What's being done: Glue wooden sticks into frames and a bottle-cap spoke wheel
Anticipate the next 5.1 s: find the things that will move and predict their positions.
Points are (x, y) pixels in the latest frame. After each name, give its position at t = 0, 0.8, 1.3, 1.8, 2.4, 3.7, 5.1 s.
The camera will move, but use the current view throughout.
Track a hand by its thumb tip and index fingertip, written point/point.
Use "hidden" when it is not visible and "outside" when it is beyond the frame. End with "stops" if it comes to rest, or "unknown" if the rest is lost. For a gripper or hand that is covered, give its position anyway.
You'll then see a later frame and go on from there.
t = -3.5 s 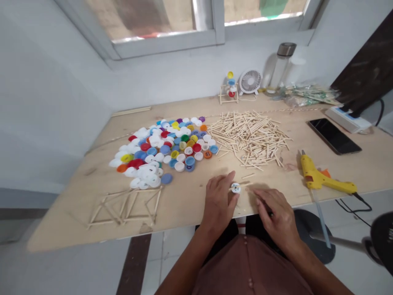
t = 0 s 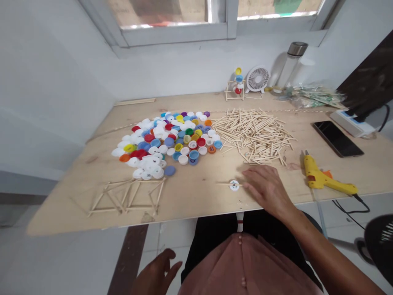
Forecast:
right hand: (244, 184)/(241, 177) (262, 174)/(261, 177) (259, 151)/(259, 156) (230, 148)/(229, 148) (245, 139)/(245, 139) (225, 140)/(223, 143) (257, 181)/(261, 177)

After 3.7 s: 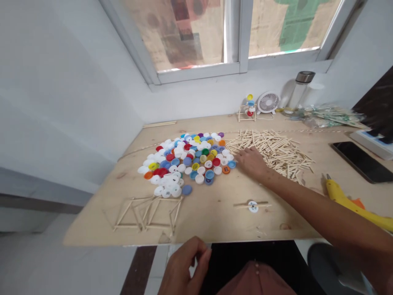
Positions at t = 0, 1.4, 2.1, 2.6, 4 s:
short wooden stick: hidden (274, 209) (260, 228) (247, 217) (250, 215)
yellow hot glue gun: (344, 201) (344, 201) (344, 201) (340, 201) (316, 229)
right hand: (240, 160)/(238, 163) (276, 207)/(280, 202) (263, 237)/(265, 242) (356, 212)/(351, 199) (311, 243)/(302, 230)

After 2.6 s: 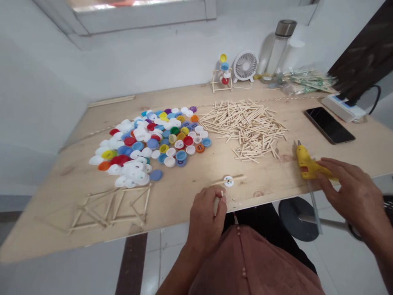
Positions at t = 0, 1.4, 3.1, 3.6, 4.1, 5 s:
white bottle-cap hub with stick spokes: (228, 181) (228, 181) (228, 181) (228, 181) (228, 181) (228, 167)
short wooden stick: (222, 194) (223, 192) (226, 198) (226, 203) (220, 191) (211, 183)
yellow hot glue gun: (309, 166) (285, 199) (268, 214) (273, 209) (284, 202) (281, 189)
left hand: (221, 199)/(224, 198) (225, 196)/(228, 193) (229, 197)/(229, 201) (229, 200)/(230, 203) (219, 194)/(223, 193) (216, 179)/(219, 178)
right hand: (320, 173)/(317, 163) (280, 208)/(273, 198) (262, 217)/(270, 221) (264, 210)/(276, 216) (272, 209)/(269, 207) (269, 198)/(264, 193)

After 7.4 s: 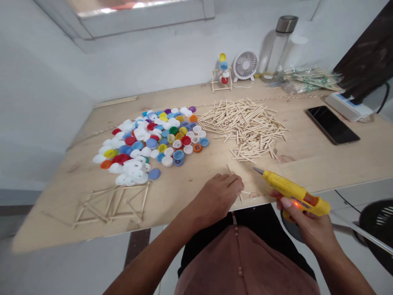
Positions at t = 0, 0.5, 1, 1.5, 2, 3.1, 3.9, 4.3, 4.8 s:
white bottle-cap hub with stick spokes: (237, 185) (222, 190) (214, 187) (214, 190) (217, 189) stops
yellow hot glue gun: (295, 193) (291, 194) (285, 199) (276, 197) (269, 193) stops
left hand: (238, 192)/(241, 193) (219, 203)/(225, 205) (205, 203)/(211, 202) (206, 193)/(212, 193) (206, 196)/(210, 196) (207, 194)/(211, 195) stops
right hand: (281, 198)/(276, 194) (276, 201)/(273, 194) (268, 205)/(265, 200) (261, 204)/(258, 199) (256, 200)/(255, 194) (256, 202)/(254, 195) (256, 201)/(252, 194) (255, 200)/(254, 195) (256, 201)/(254, 198)

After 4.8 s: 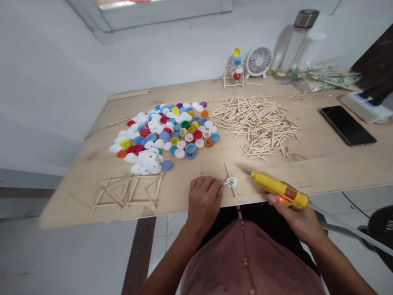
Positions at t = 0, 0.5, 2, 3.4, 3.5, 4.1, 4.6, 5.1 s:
white bottle-cap hub with stick spokes: (232, 182) (232, 181) (231, 180) (230, 179) (227, 175) (223, 170) stops
short wooden stick: (225, 184) (225, 183) (226, 180) (222, 179) (221, 175) (215, 169) stops
yellow hot glue gun: (279, 190) (278, 190) (278, 191) (278, 190) (278, 190) (279, 187) (262, 177) (262, 174)
left hand: (221, 187)/(224, 187) (221, 188)/(226, 182) (225, 181)/(231, 181) (217, 180)/(220, 183) (215, 175)/(218, 179) (207, 173)/(211, 171) (198, 168)/(202, 171) (204, 143)/(206, 139)
right hand: (268, 196)/(264, 193) (267, 197)/(264, 192) (266, 197)/(262, 191) (268, 196)/(263, 192) (267, 196)/(264, 191) (268, 192)/(264, 189) (255, 181)/(252, 178) (255, 181)/(252, 178)

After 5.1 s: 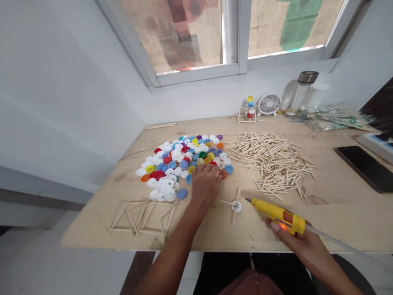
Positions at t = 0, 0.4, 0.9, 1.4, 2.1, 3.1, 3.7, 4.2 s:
left hand: (219, 175)/(221, 172) (224, 182)/(228, 173) (226, 181)/(226, 169) (207, 151)/(205, 146) (214, 160)/(212, 158) (179, 168)/(188, 159) (184, 164)/(191, 160) (181, 161)/(181, 161)

